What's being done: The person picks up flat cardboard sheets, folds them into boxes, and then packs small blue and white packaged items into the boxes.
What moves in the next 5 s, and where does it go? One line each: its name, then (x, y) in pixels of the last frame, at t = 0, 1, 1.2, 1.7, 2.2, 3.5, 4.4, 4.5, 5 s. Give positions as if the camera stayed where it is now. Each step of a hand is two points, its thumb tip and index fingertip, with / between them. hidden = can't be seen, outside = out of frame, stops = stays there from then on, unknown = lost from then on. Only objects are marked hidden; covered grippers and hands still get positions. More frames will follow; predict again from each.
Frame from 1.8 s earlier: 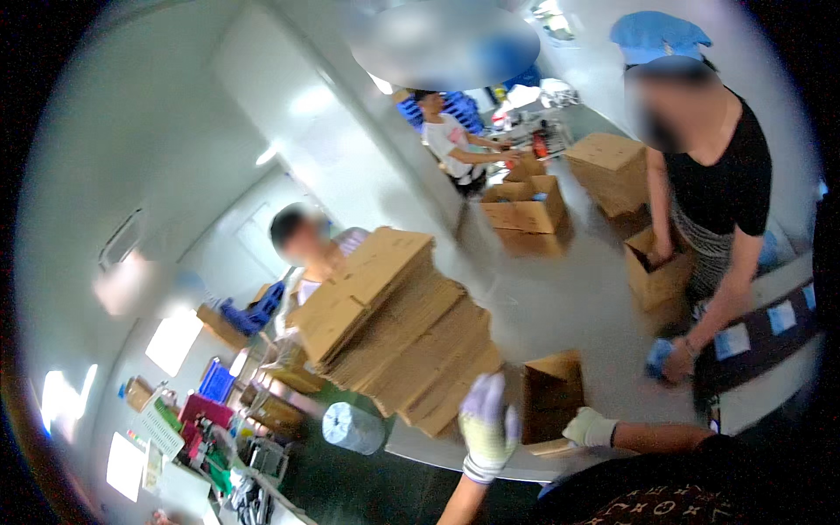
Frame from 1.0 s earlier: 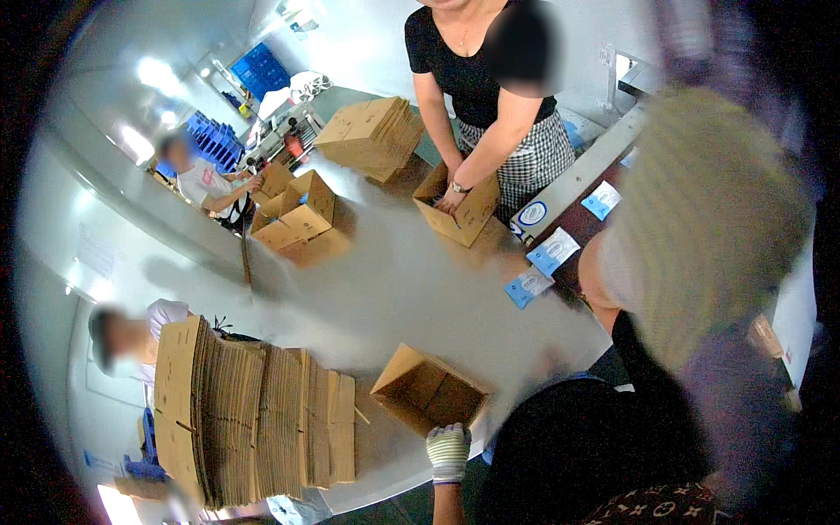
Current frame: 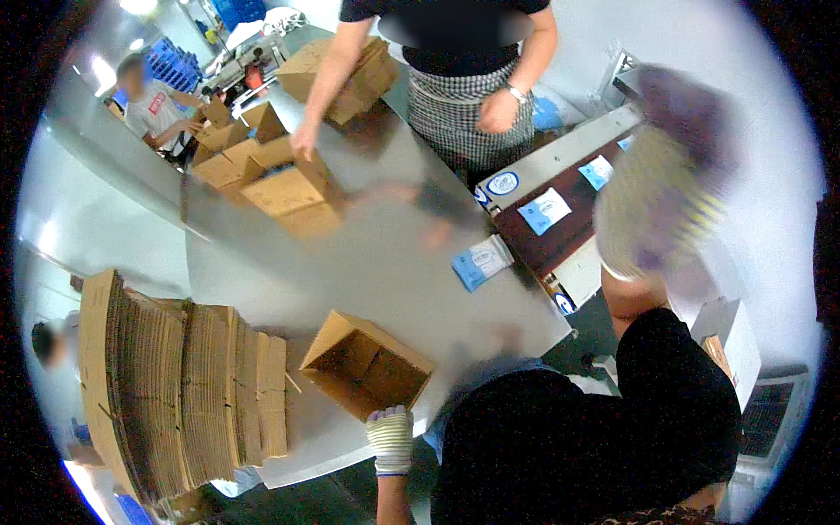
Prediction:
bunch of blue and white packets: (482, 261) (482, 267) (485, 267) (475, 332) (395, 386) (405, 373) stops
bunch of blue and white packets: hidden hidden hidden hidden (478, 260) (478, 260) (480, 269) (475, 282) (481, 335)
left hand: (407, 414)/(402, 416) (410, 409)/(402, 413) (411, 405)/(403, 408) (416, 404)/(411, 405) (434, 405)/(431, 401) (425, 408)/(417, 406) (413, 397)/(410, 396) (411, 400)/(409, 399) (420, 402)/(414, 401)
right hand: (535, 158)/(569, 95) (493, 243)/(487, 236) (491, 265)/(489, 254) (482, 344)/(476, 321) (397, 380)/(381, 369) (456, 329)/(448, 316) (492, 265)/(488, 254) (487, 282)/(484, 270) (481, 332)/(472, 325)

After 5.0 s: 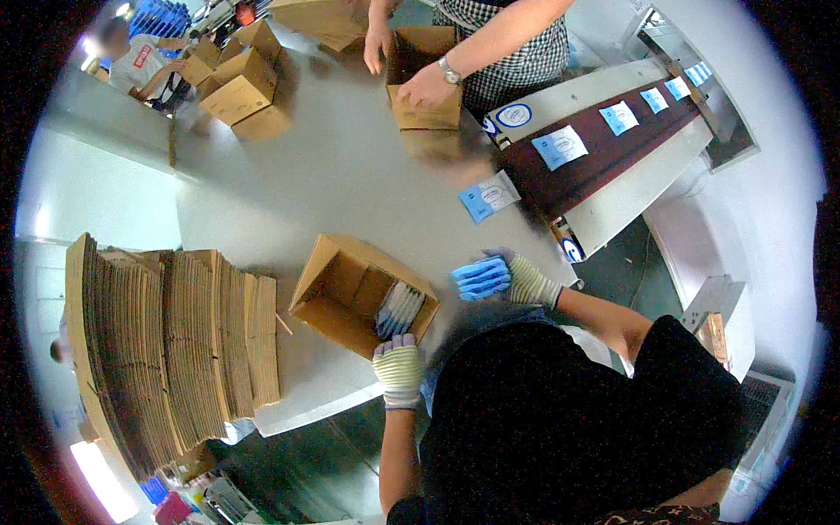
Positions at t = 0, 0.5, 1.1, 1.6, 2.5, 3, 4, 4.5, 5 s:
brown cardboard box: (364, 297) (369, 300) (372, 293) (377, 298) (365, 293) (365, 293) (352, 286) (316, 234) (265, 92)
bunch of blue and white packets: (482, 277) (433, 280) (376, 293) (374, 294) (374, 294) (374, 294) hidden hidden hidden
bunch of blue and white packets: hidden (486, 198) (486, 198) (486, 198) (484, 206) (474, 269) (340, 276) hidden hidden
left hand: (414, 347)/(408, 346) (424, 351)/(421, 348) (433, 346)/(425, 342) (430, 346)/(419, 346) (418, 342)/(409, 338) (422, 341)/(414, 337) (414, 342)/(405, 338) (373, 353)/(356, 336) (277, 391)/(261, 385)
right hand: (482, 273)/(471, 265) (426, 306)/(399, 303) (390, 318)/(372, 305) (448, 294)/(432, 273) (488, 200)/(482, 193) (485, 282)/(478, 259) (390, 338)/(389, 317) (339, 263)/(330, 252) (368, 301)/(357, 288)

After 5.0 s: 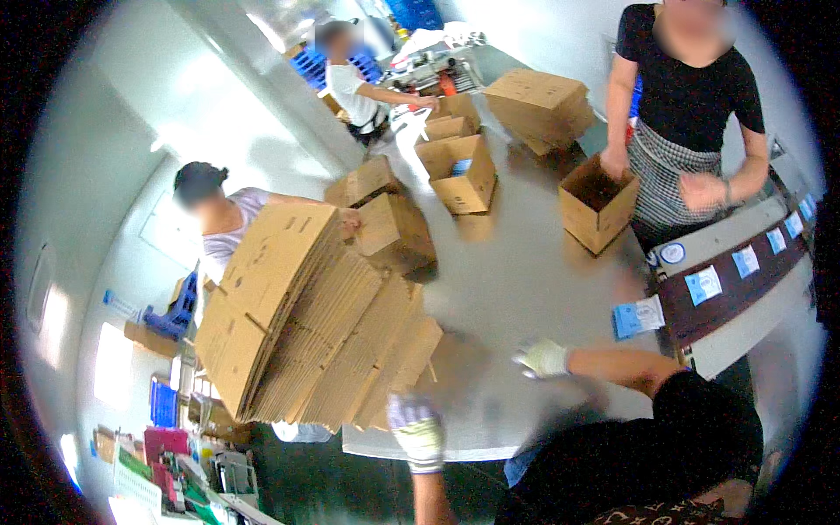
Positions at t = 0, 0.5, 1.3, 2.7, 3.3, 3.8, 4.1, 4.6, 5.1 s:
brown folding cardboard box: (262, 304) (265, 285) (248, 285) (637, 397) (707, 393) (703, 391) (705, 390) (716, 344) (689, 389)
left hand: (426, 413)/(420, 402) (259, 385)/(233, 373) (253, 395)/(235, 383) (547, 451)/(543, 452) (693, 439)/(672, 423) (704, 393)/(697, 388) (712, 402)/(703, 399) (660, 405)/(664, 394) (641, 456)/(643, 431)
right hand: (525, 376)/(519, 362) (578, 402)/(576, 382) (575, 412)/(573, 394) (682, 344)/(676, 322) (711, 374)/(705, 335) (715, 359)/(707, 338) (718, 357)/(708, 333) (762, 346)/(758, 310) (695, 414)/(689, 411)

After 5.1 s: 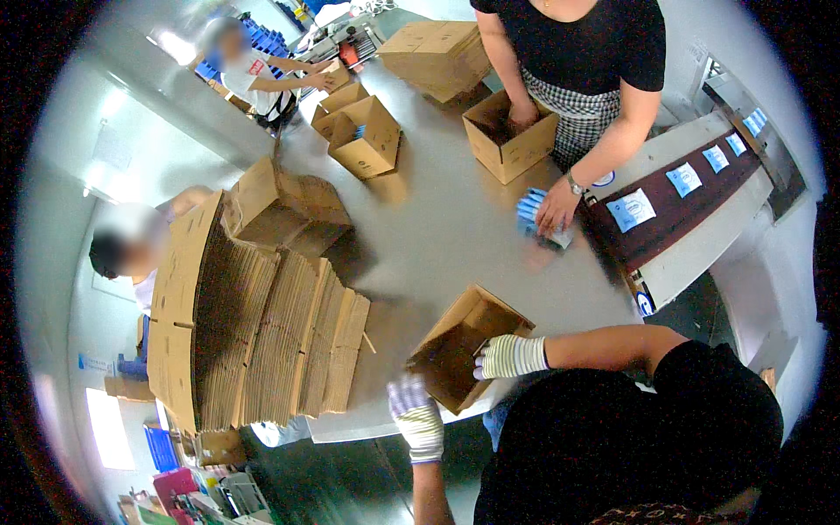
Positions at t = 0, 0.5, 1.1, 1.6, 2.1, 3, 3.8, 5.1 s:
brown folding cardboard box: (469, 348) (453, 326) (447, 325) (443, 325) (444, 323) (445, 320) (444, 323) (430, 325)
bunch of blue and white packets: hidden hidden hidden hidden hidden (566, 253) (566, 253) (548, 251)
left hand: (431, 400)/(423, 380) (470, 380)/(464, 377) (468, 373)/(460, 373) (466, 375)/(459, 370) (465, 374)/(459, 369) (467, 371)/(460, 366) (462, 372)/(458, 364) (463, 366)/(454, 360)
right hand: (488, 370)/(483, 366) (500, 377)/(494, 367) (498, 427)/(493, 425) (543, 360)/(544, 359) (533, 424)/(521, 419) (564, 463)/(530, 467) (585, 340)/(589, 334) (566, 255)/(565, 247)

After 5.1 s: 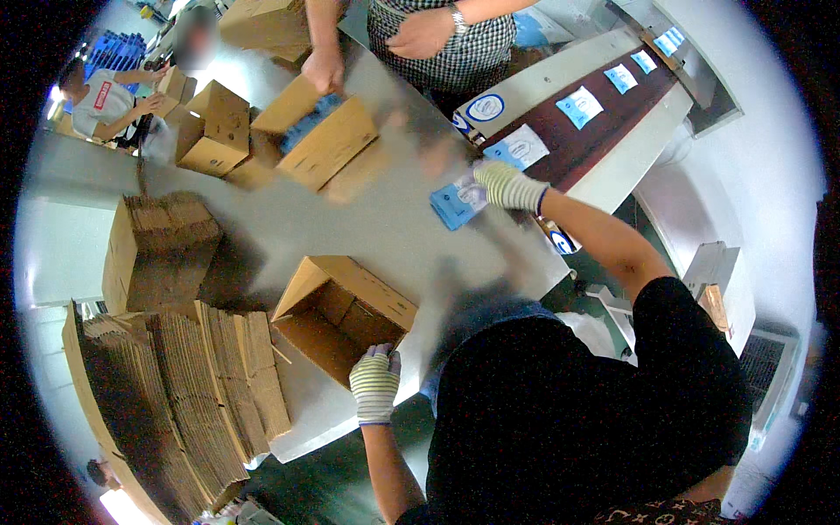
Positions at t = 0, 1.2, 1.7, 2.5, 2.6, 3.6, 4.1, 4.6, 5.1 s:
brown folding cardboard box: (344, 319) (350, 330) (366, 334) (356, 337) (358, 336) (359, 323) (356, 324) (369, 327) (361, 331)
bunch of blue and white packets: (461, 201) (416, 307) (384, 345) (390, 354) (391, 348) (388, 329) (387, 330) (392, 347) (391, 339)
bunch of blue and white packets: hidden (470, 207) (470, 207) (470, 207) (470, 207) (474, 206) (465, 286) (347, 323) (364, 315)
left hand: (397, 353)/(384, 348) (417, 359)/(408, 354) (436, 356)/(427, 351) (425, 356)/(414, 351) (424, 357)/(413, 352) (426, 361)/(414, 348) (426, 356)/(415, 351) (433, 351)/(425, 344) (432, 345)/(422, 343)
right hand: (476, 196)/(474, 186) (428, 312)/(411, 282) (387, 338)/(377, 325) (410, 352)/(385, 336) (416, 337)/(394, 319) (487, 208)/(479, 197) (480, 309)/(466, 268) (366, 328)/(338, 307) (406, 375)/(373, 353)

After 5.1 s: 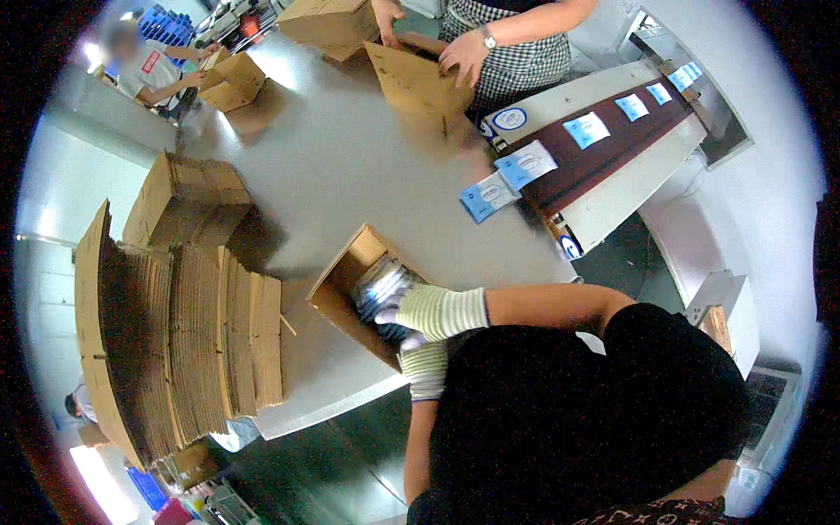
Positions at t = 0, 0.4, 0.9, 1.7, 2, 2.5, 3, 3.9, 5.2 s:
brown folding cardboard box: (373, 297) (374, 297) (371, 299) (371, 304) (374, 295) (368, 293) (375, 281) (240, 101) (240, 101)
flat cardboard sheet: (94, 339) (94, 339) (94, 339) (94, 339) (94, 339) (94, 339) (94, 339) (94, 339) (88, 398)
bunch of blue and white packets: (488, 196) (488, 196) (488, 196) (479, 224) (484, 264) (370, 311) (353, 273) hidden hidden
left hand: (437, 326)/(428, 324) (441, 336)/(422, 327) (431, 334)/(418, 322) (431, 337)/(419, 325) (430, 334)/(420, 324) (437, 331)/(426, 326) (430, 335)/(419, 328) (235, 431)/(218, 424) (138, 450)/(129, 454)
right hand: (409, 343)/(382, 317) (450, 299)/(440, 277) (454, 241)/(452, 227) (486, 225)/(483, 213) (494, 278)/(481, 248) (391, 309)/(364, 281) (411, 329)/(414, 310) (280, 269)/(268, 251) (424, 295)/(420, 281)

